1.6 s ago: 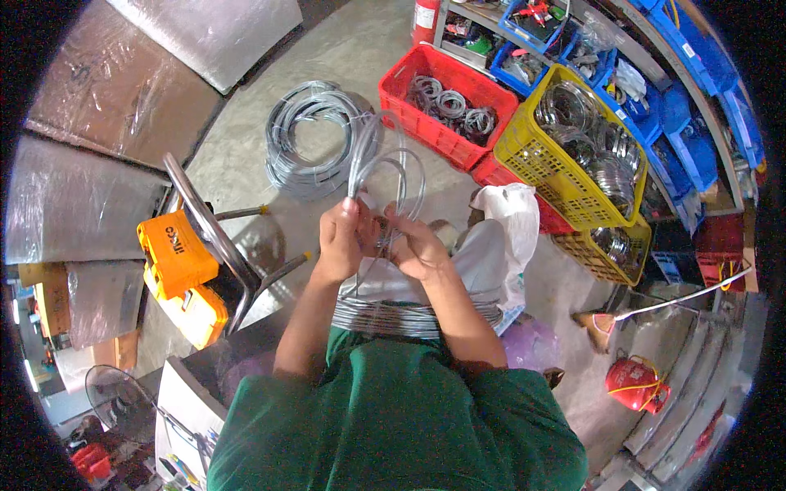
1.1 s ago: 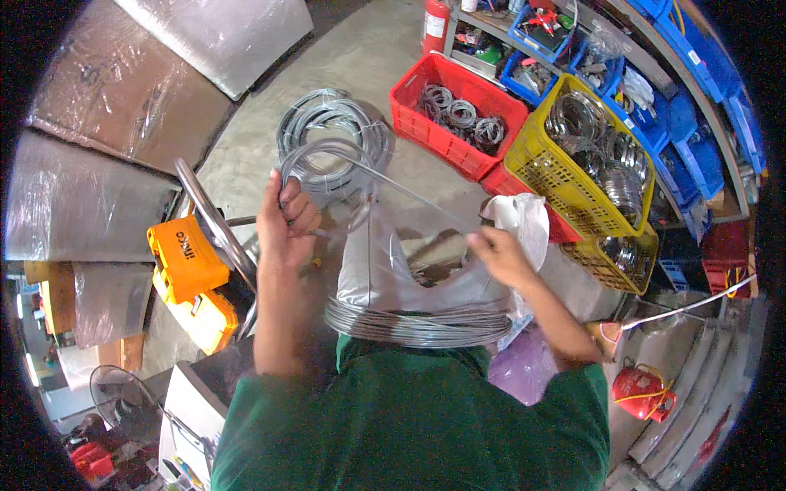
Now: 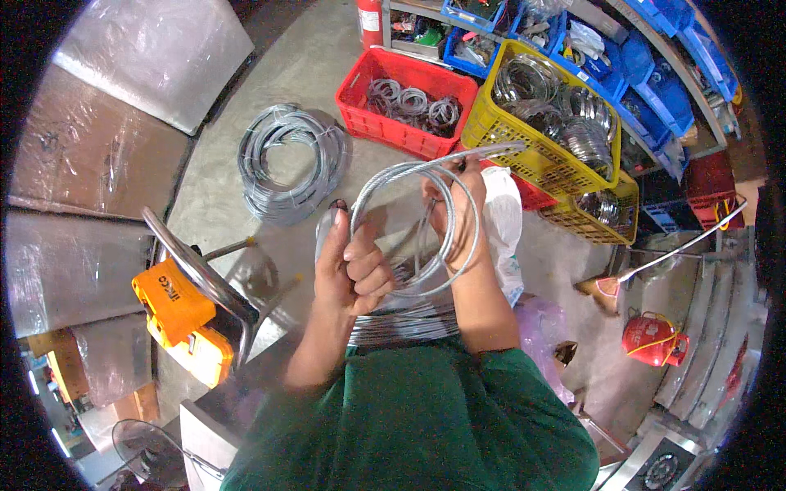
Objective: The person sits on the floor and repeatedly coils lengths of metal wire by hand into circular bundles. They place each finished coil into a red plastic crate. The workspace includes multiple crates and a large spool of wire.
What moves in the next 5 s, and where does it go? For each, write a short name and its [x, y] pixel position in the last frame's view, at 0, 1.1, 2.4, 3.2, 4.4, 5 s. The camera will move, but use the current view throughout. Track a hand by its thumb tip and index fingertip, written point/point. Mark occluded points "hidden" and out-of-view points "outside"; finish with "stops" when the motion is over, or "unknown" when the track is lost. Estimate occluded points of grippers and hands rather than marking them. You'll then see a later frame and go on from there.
small coil of silver wire: [415, 227] [399, 200] [388, 181] [337, 164] [364, 231] [379, 267]
left hand: [334, 214]/[345, 256] [361, 211]/[379, 241] [311, 196]/[330, 225] [288, 196]/[324, 209] [354, 220]/[373, 238] [400, 301]/[384, 300]
right hand: [471, 152]/[455, 166] [382, 246]/[372, 222] [432, 182]/[422, 175] [387, 205]/[369, 208] [425, 153]/[407, 176] [457, 209]/[457, 247]

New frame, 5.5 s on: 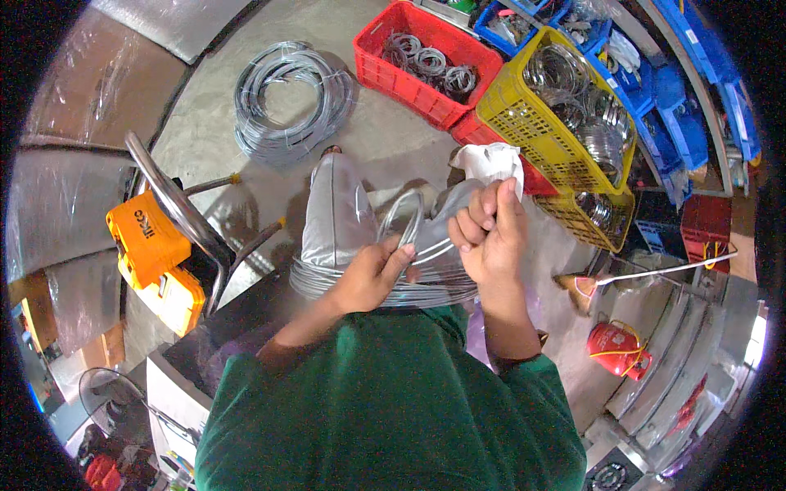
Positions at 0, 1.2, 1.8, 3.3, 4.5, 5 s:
small coil of silver wire: [405, 231] [427, 222] [424, 240] [435, 239] [421, 214] [420, 215]
left hand: [412, 250]/[409, 260] [408, 230]/[414, 238] [422, 253]/[410, 278] [386, 196]/[382, 232] [362, 200]/[371, 185] [362, 199]/[373, 188]
right hand: [519, 183]/[493, 211] [442, 211]/[426, 226] [449, 189]/[437, 205] [487, 204]/[437, 236] [464, 191]/[450, 195] [468, 190]/[452, 193]

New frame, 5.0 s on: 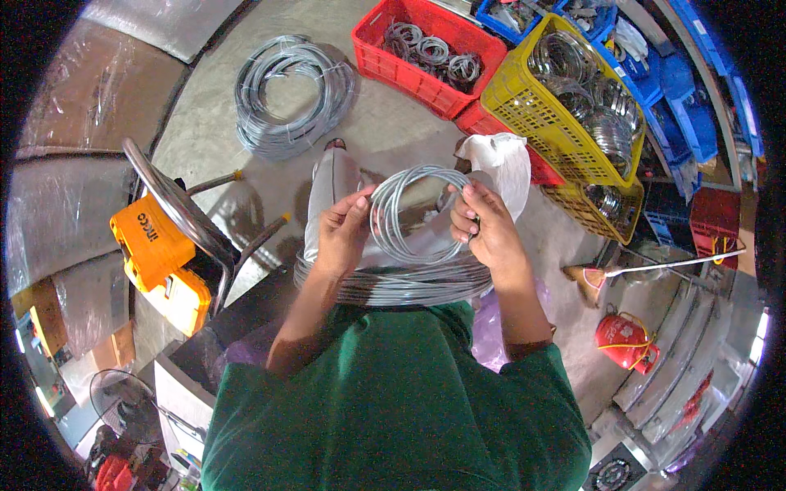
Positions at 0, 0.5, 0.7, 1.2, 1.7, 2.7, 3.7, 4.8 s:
small coil of silver wire: [421, 214] [422, 208] [420, 206] [418, 210] [415, 218] [412, 233] [406, 218] [398, 218]
left hand: [361, 198]/[373, 187] [359, 211]/[359, 198] [367, 219]/[370, 216] [392, 233]/[381, 220] [391, 225]/[376, 211] [383, 250]/[380, 235] [378, 241]/[377, 230] [389, 243]/[387, 234]
right hand: [471, 187]/[455, 191] [457, 191]/[454, 186] [454, 190]/[455, 180] [455, 190]/[449, 187] [448, 199]/[444, 195] [398, 254]/[397, 240] [389, 250]/[394, 245] [410, 243]/[409, 243]

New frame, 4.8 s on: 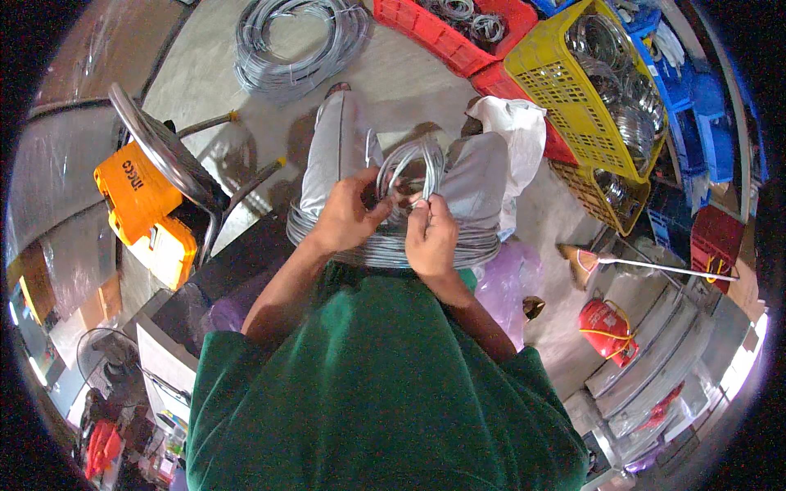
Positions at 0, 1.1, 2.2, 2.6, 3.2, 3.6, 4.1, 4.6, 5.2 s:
small coil of silver wire: [410, 174] [417, 175] [417, 182] [399, 193] [432, 109] outside hidden hidden hidden
long silver wire strands: hidden hidden hidden hidden hidden hidden hidden [411, 229] [431, 211]
left hand: [398, 201]/[396, 190] [402, 202]/[404, 187] [417, 194]/[407, 187] [371, 161]/[387, 173] [343, 149]/[346, 147] [348, 141]/[348, 141] [378, 218]/[370, 208] [376, 240]/[375, 225] [395, 218]/[389, 209]
right hand: [420, 203]/[418, 202] [422, 198]/[417, 197] [394, 222]/[402, 209] [427, 170]/[430, 145] [434, 101]/[438, 109] [469, 7]/[475, 12] [440, 174]/[435, 165] [438, 236]/[445, 228] [467, 223]/[482, 209]

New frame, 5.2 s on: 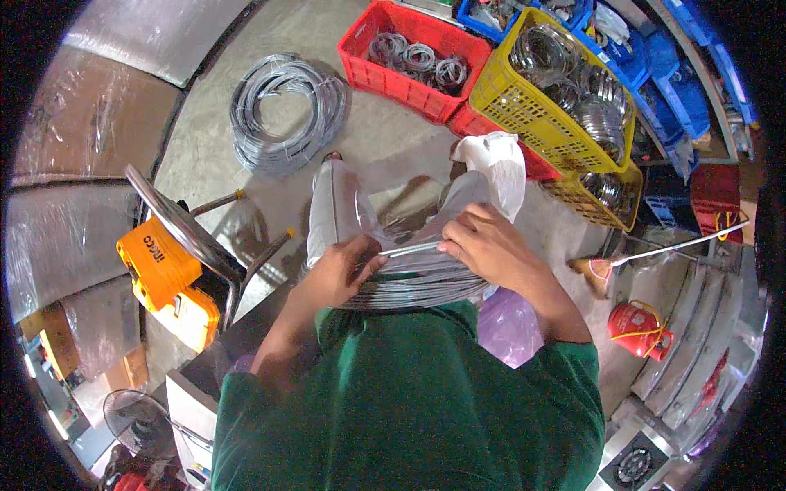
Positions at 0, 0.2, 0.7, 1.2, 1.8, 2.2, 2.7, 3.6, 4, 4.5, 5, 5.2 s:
long silver wire strands: [411, 249] [420, 269] [469, 320] [520, 213] [181, 108] [321, 165] [389, 164] [323, 193] [284, 184] [260, 157] [283, 186] [298, 197]
left hand: [383, 261]/[378, 256] [388, 273]/[380, 270] [384, 271]/[385, 272] [342, 251]/[340, 248] [163, 191]/[185, 189] [385, 174]/[362, 161] [275, 212]/[274, 205] [269, 197]/[276, 180] [232, 189]/[215, 170] [229, 176]/[229, 161] [263, 207]/[301, 222] [275, 211]/[318, 214]
right hand: [442, 252]/[454, 238] [455, 273]/[467, 264] [564, 351]/[578, 324] [740, 222]/[737, 206] [532, 75]/[518, 85] [412, 197]/[394, 135] [500, 151]/[504, 142] [377, 198]/[372, 181] [325, 193]/[318, 174] [291, 159]/[279, 141] [298, 184]/[293, 174] [312, 186]/[304, 177]

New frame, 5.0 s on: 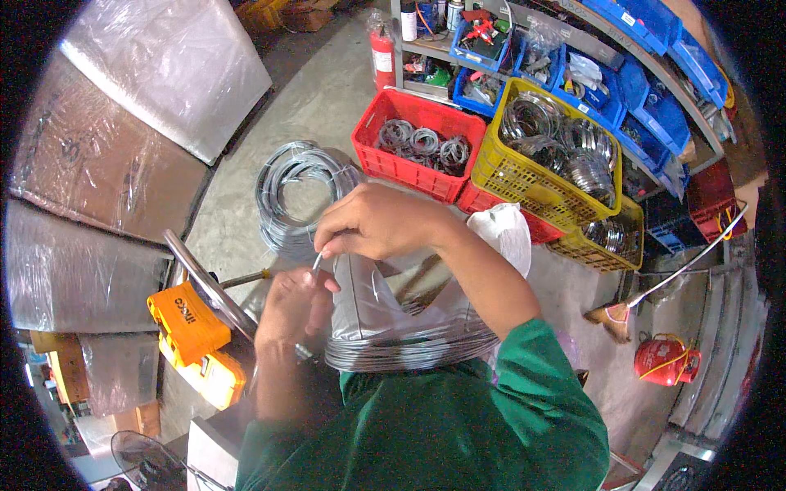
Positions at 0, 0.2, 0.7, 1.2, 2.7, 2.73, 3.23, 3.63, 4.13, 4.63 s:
long silver wire strands: [319, 259] [331, 268] [360, 263] [333, 221] [353, 271] [357, 272] [364, 254] [348, 252] [362, 264] [367, 239]
left hand: [304, 275]/[333, 288] [314, 278]/[347, 281] [346, 281]/[372, 302] [369, 223]/[376, 238] [406, 292]/[381, 290] [408, 301]/[382, 295] [405, 315]/[384, 282] [383, 284]/[356, 278] [314, 264]/[314, 309] [386, 279]/[379, 291]
right hand: [332, 257]/[327, 250] [342, 259]/[336, 253] [369, 260]/[358, 254] [372, 281]/[367, 276] [401, 257]/[376, 218] [401, 260]/[377, 218] [382, 241]/[381, 235] [385, 281]/[381, 283] [392, 239]/[386, 223] [375, 316]/[376, 313]

